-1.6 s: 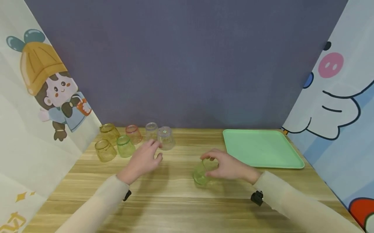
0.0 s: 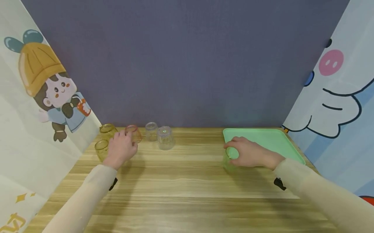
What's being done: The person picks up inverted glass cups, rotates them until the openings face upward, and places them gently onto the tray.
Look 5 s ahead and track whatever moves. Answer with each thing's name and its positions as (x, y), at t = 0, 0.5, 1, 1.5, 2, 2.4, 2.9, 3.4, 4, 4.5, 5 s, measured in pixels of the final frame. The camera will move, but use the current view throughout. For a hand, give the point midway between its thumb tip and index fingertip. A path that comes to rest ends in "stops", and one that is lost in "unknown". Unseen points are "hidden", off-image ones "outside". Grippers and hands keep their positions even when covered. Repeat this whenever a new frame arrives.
tall green glass cup: (231, 159) (242, 153) (248, 147) (252, 142) (253, 138) (255, 138) (263, 138) (270, 139) (278, 141) (283, 144) (284, 144)
right hand: (229, 156) (241, 151) (248, 144) (252, 139) (253, 135) (256, 134) (265, 134) (272, 135) (280, 136) (286, 137) (287, 137)

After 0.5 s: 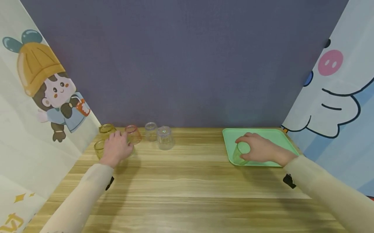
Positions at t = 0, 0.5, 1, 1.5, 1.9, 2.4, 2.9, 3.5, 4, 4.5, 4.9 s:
tall green glass cup: (241, 153) (248, 147) (251, 142) (253, 138) (254, 138) (262, 138) (270, 139) (277, 141) (283, 144) stops
right hand: (240, 151) (247, 144) (252, 139) (253, 135) (255, 134) (264, 134) (271, 135) (280, 136) (286, 137) stops

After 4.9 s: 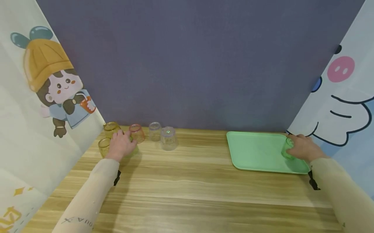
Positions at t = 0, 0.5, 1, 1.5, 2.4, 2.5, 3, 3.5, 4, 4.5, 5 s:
tall green glass cup: (289, 148) (291, 145) (294, 145) (300, 142) stops
green glass cup: (132, 148) (131, 149) (130, 148) (131, 150) (140, 150) (142, 150) (147, 150) (152, 152) (158, 152) (164, 153) (171, 155)
left hand: (133, 136) (132, 136) (132, 136) (133, 138) (139, 137) (141, 136) (145, 139) (147, 141) (153, 142) (157, 145) (164, 148)
right hand: (293, 144) (292, 141) (294, 142) (287, 143) (266, 148) (264, 149) (254, 151) (245, 154) (237, 156) (232, 158) (223, 161)

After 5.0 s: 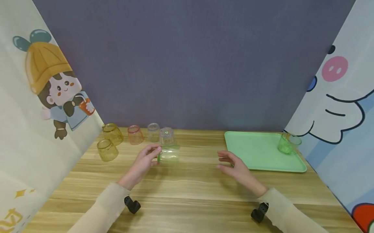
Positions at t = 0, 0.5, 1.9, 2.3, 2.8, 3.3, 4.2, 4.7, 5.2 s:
green glass cup: (168, 155) (176, 155) (196, 150) (197, 151) (200, 151) (209, 153) (224, 155) (234, 152) (244, 151)
left hand: (161, 148) (169, 149) (189, 145) (190, 148) (191, 149) (189, 152) (171, 146) (160, 146) (147, 144)
right hand: (220, 160) (214, 158) (207, 146) (207, 148) (210, 149) (217, 149) (229, 151) (238, 149) (246, 147)

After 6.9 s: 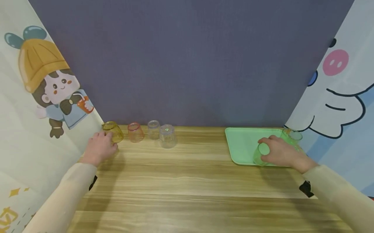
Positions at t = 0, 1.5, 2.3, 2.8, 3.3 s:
green glass cup: (262, 155) (284, 152) (291, 152) stops
right hand: (262, 151) (286, 146) (294, 145) unknown

